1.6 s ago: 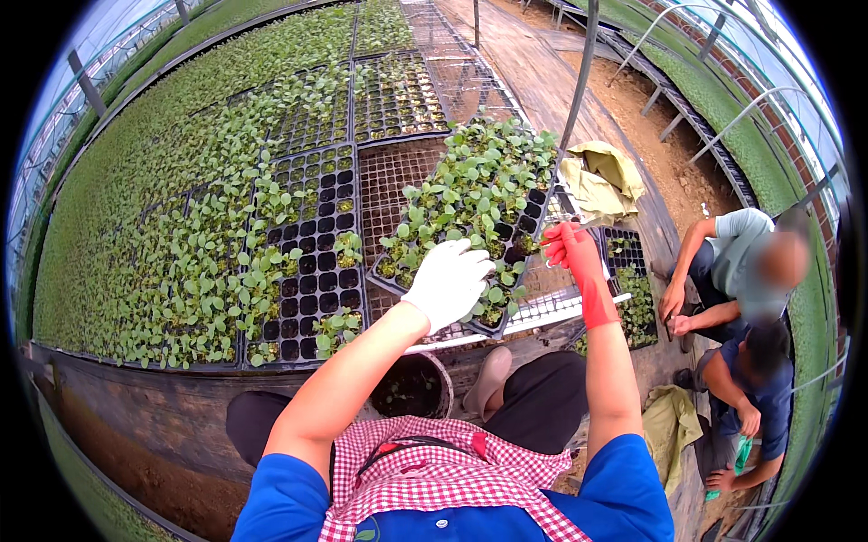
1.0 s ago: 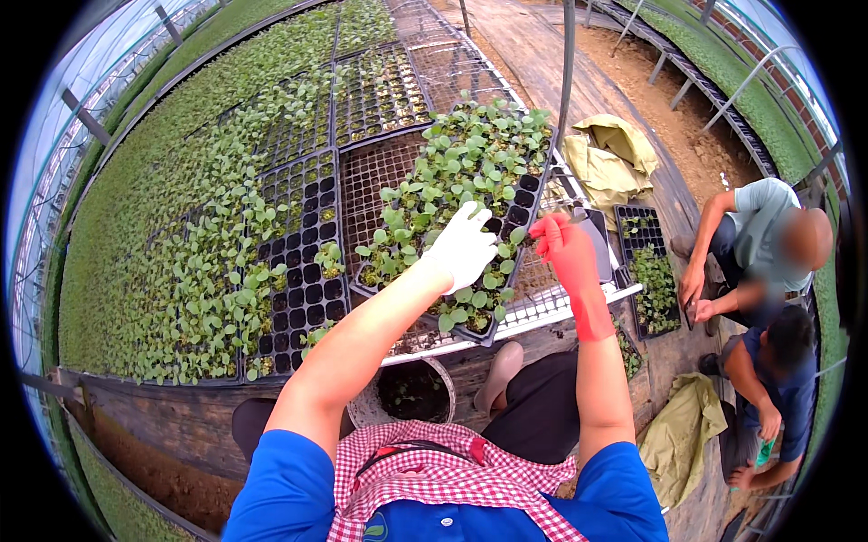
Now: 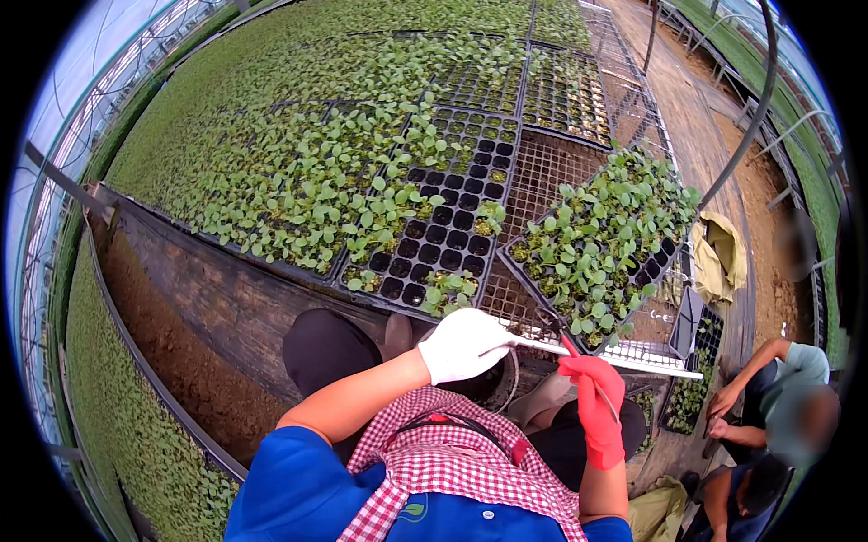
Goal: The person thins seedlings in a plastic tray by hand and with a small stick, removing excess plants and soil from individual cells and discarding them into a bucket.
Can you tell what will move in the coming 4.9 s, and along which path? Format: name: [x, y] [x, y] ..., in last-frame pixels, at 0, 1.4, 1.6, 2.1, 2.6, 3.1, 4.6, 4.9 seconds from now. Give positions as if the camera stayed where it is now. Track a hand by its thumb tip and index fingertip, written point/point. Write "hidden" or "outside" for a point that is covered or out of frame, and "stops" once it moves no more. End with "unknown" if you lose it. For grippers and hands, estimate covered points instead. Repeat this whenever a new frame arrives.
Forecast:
small metal spoon-like stick: [575, 356] [405, 235] [443, 221] [524, 223] [697, 279] [652, 257] hidden hidden
leafy seedling with soil plug: hidden [390, 247] [405, 242] [455, 221] [649, 275] [636, 264] hidden hidden
left hand: [506, 350]/[512, 341] [413, 303]/[426, 319] [412, 304]/[424, 320] [421, 336]/[430, 358] [611, 291]/[623, 283] [609, 274]/[607, 263] [436, 334]/[440, 323] [438, 339]/[441, 328]
right hand: [579, 372]/[570, 363] [395, 224]/[402, 232] [424, 217]/[417, 230] [512, 209]/[488, 219] [694, 263]/[675, 265] [660, 244]/[650, 254] [431, 188]/[435, 196] [437, 198]/[440, 203]

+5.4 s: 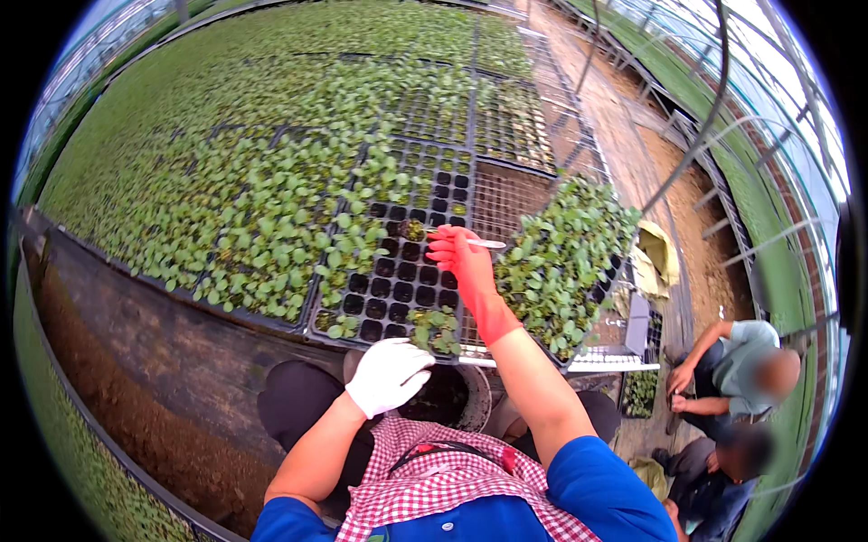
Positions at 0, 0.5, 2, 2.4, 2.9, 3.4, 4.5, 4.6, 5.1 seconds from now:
small metal spoon-like stick: [468, 241] [649, 285] [637, 319] [540, 306] [451, 295] [378, 285] [654, 282] [643, 282] [629, 272]
small seedling with soil plug: [411, 232] [614, 279] [601, 274] hidden hidden hidden hidden hidden hidden
seedling with soil plug: hidden hidden hidden [339, 328] [339, 328] [349, 326] [622, 275] [619, 278] [610, 276]
left hand: [428, 376]/[431, 363] [572, 327]/[585, 310] [588, 286]/[584, 283] [496, 352]/[494, 348] [370, 341]/[382, 352] [372, 344]/[377, 354] [601, 285]/[614, 272] [599, 280]/[611, 267] [585, 277]/[607, 261]
right hand: [463, 228]/[445, 230] [648, 275]/[632, 279] [642, 308]/[632, 308] [540, 306]/[527, 306] [342, 299]/[349, 302] [362, 295]/[359, 307] [655, 272]/[639, 276] [648, 274]/[633, 280] [631, 265]/[622, 273]

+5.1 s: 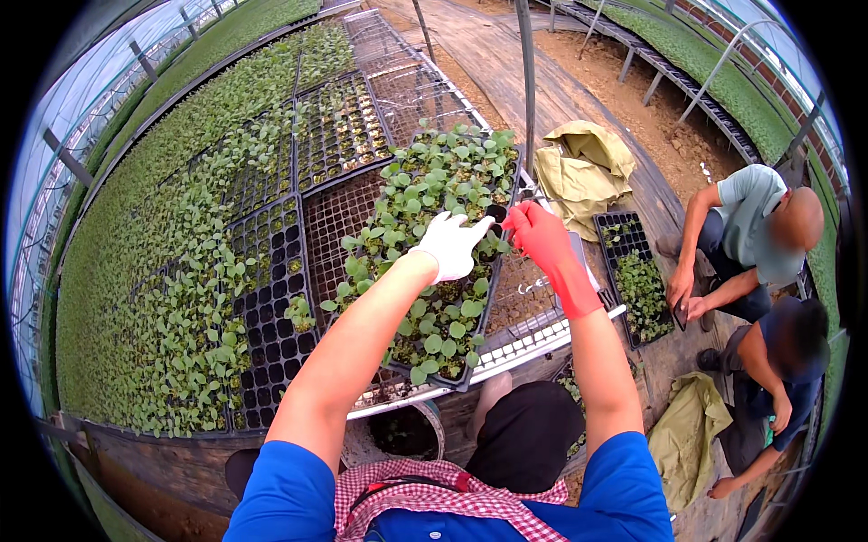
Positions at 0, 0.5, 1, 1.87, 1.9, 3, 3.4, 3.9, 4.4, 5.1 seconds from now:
small metal spoon-like stick: [518, 220] [541, 227] [558, 239] [259, 389] [260, 391] [307, 389] [306, 350] [505, 195] [525, 204] [537, 224]
seedling with dark soil plug: hidden hidden hidden [291, 411] [291, 411] [291, 411] [286, 404] [438, 217] [503, 228] [503, 238]
left hand: [462, 256]/[489, 219] [471, 255]/[496, 223] [460, 293]/[463, 247] [362, 434]/[371, 427] [358, 432]/[367, 426] [341, 409]/[355, 412] [339, 413]/[354, 413] [372, 443]/[385, 440] [422, 328]/[430, 312] [485, 232]/[485, 220]
right hand: [513, 211]/[511, 225] [529, 221]/[519, 231] [544, 234]/[528, 245] [243, 369]/[253, 379] [245, 370]/[256, 380] [301, 391]/[311, 398] [298, 358]/[311, 375] [510, 176]/[492, 194] [526, 192]/[520, 206] [526, 213]/[517, 217]

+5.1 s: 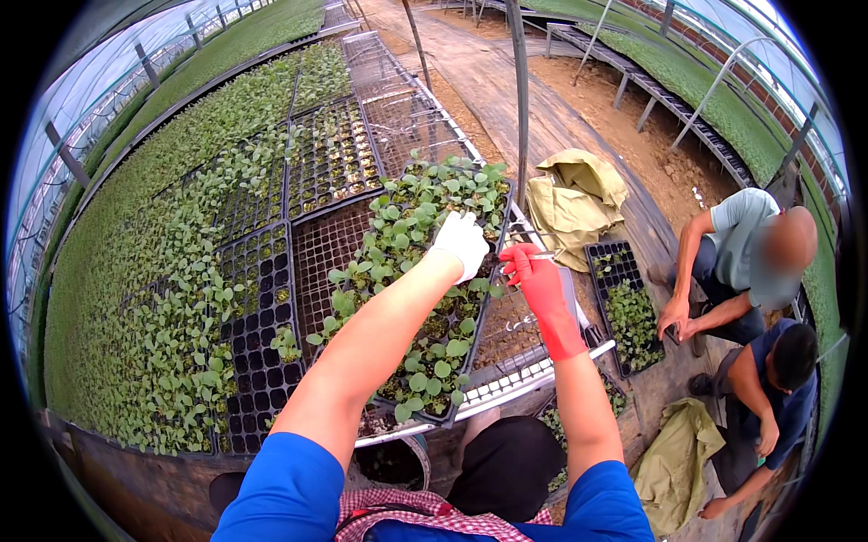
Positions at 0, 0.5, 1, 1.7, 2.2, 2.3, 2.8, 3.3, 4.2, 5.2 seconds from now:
small metal spoon-like stick: [525, 260] [522, 268] [569, 277] [261, 393] [278, 393] [285, 400] [285, 371] [323, 314] [510, 230] [526, 229]
round-leaved seedling with soil plug: hidden hidden hidden [294, 419] [294, 419] [294, 419] [300, 408] [310, 362] [490, 240] [489, 245]
left hand: [472, 267]/[472, 255] [474, 259]/[473, 256] [435, 294]/[434, 283] [301, 473]/[291, 461] [306, 461]/[291, 440] [306, 461]/[290, 441] [303, 459]/[292, 444] [285, 460]/[273, 443] [465, 255]/[475, 245] [466, 255]/[472, 257]
right hand: [514, 249]/[505, 252] [509, 259]/[501, 263] [555, 267]/[544, 267] [247, 374]/[257, 380] [272, 389]/[279, 398] [276, 397]/[282, 404] [278, 384]/[292, 398] [312, 307]/[315, 329] [511, 215]/[506, 228] [514, 220]/[505, 230]

